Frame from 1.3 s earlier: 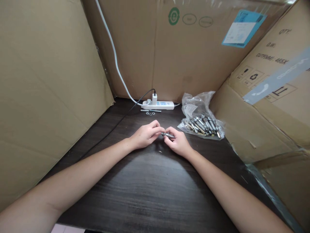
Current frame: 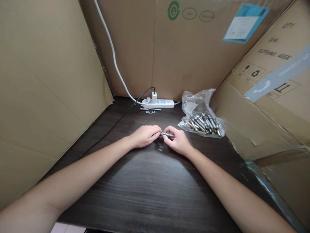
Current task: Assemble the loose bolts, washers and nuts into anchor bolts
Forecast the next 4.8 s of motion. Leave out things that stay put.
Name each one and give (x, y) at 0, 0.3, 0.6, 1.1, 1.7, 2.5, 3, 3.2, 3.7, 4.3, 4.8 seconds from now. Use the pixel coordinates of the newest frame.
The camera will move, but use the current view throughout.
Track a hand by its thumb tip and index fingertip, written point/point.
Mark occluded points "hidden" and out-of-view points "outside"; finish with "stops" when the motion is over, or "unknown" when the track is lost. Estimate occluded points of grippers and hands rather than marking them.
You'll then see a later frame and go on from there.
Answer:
left hand: (160, 134)/(160, 137) (159, 134)/(163, 132) (159, 135)/(162, 134) (159, 135)/(163, 134) (159, 135)/(161, 136) (159, 135)/(163, 134) (159, 134)/(163, 134) (159, 135)/(163, 134) (159, 136)/(160, 138) (159, 136)/(161, 136) (159, 135)/(163, 134)

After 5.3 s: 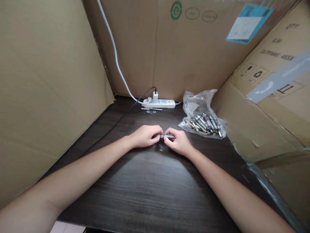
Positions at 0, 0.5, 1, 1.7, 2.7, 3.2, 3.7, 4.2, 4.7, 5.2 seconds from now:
left hand: (159, 137)/(162, 138) (160, 136)/(164, 133) (160, 137)/(161, 138) (160, 136)/(164, 135) (160, 135)/(163, 136) (160, 137)/(163, 136) (160, 136)/(163, 136) (154, 127)/(154, 129) (147, 122)/(145, 122) (158, 133)/(160, 130)

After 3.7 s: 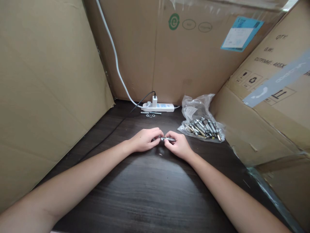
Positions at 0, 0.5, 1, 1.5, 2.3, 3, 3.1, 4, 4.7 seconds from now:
flat silver washer: hidden hidden hidden hidden (163, 138) (163, 137) (162, 136) (152, 128) (156, 130)
left hand: (160, 140)/(162, 140) (154, 131)/(154, 133) (147, 126)/(145, 126) (158, 137)/(160, 134) (161, 142)/(163, 138) (160, 141)/(162, 138) (159, 138)/(160, 135) (152, 131)/(154, 127) (156, 132)/(156, 130)

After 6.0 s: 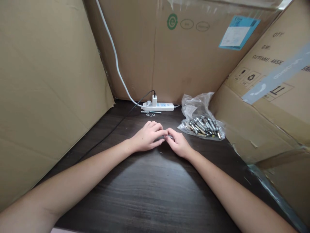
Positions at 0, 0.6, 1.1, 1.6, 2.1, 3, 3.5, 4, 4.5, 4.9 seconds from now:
silver threaded bolt: (169, 137) (168, 136) (166, 133) (165, 133) (166, 130) (165, 131) (164, 130) (160, 126) (155, 119) (157, 118)
silver anchor sleeve: (170, 137) (166, 135) (161, 133) (159, 132) (160, 129) (157, 129) (155, 129) (152, 125) (147, 117) (148, 116)
left hand: (164, 140)/(166, 136) (162, 138)/(163, 135) (160, 135)/(160, 133) (161, 135)/(161, 132) (159, 131)/(162, 129) (159, 131)/(159, 130) (158, 131)/(157, 129) (155, 127)/(155, 125) (146, 118)/(150, 118) (145, 118)/(148, 116)
right hand: (166, 138)/(165, 138) (164, 138)/(161, 136) (166, 135)/(164, 137) (166, 134)/(164, 136) (169, 131)/(166, 133) (166, 134)/(165, 134) (167, 133)/(165, 132) (163, 128)/(162, 128) (161, 120)/(159, 120) (163, 120)/(161, 117)

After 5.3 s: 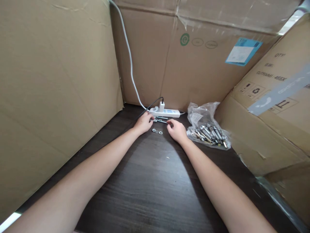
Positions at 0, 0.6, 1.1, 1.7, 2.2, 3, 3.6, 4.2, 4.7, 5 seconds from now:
gold anchor bolt: hidden hidden hidden hidden hidden hidden (199, 134) (199, 136) (201, 133) (207, 130)
right hand: (169, 126)/(167, 123) (164, 128)/(161, 128) (161, 132)/(154, 131) (157, 133)/(152, 129) (153, 129)/(153, 123) (199, 135)/(201, 136) (200, 137)/(200, 137) (198, 139)/(202, 140) (198, 133)/(203, 139) (206, 132)/(209, 139)

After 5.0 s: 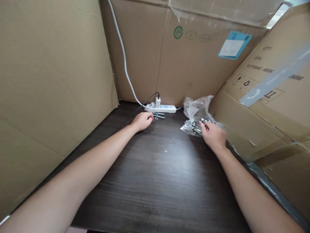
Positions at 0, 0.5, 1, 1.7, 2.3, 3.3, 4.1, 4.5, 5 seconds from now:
gold anchor bolt: (202, 124) (205, 122) (169, 120) (169, 125) (171, 129) stops
left hand: (151, 119)/(153, 121) (151, 118)/(154, 117) (162, 121)/(162, 122) (168, 127)/(166, 127) (166, 125)/(165, 128) (165, 123)/(168, 120) (167, 125)/(164, 130) (165, 127)/(167, 124) (166, 128)/(164, 130)
right hand: (201, 125)/(204, 132) (214, 122)/(215, 132) (177, 118)/(177, 127) (171, 123)/(167, 127) (165, 130)/(166, 128) stops

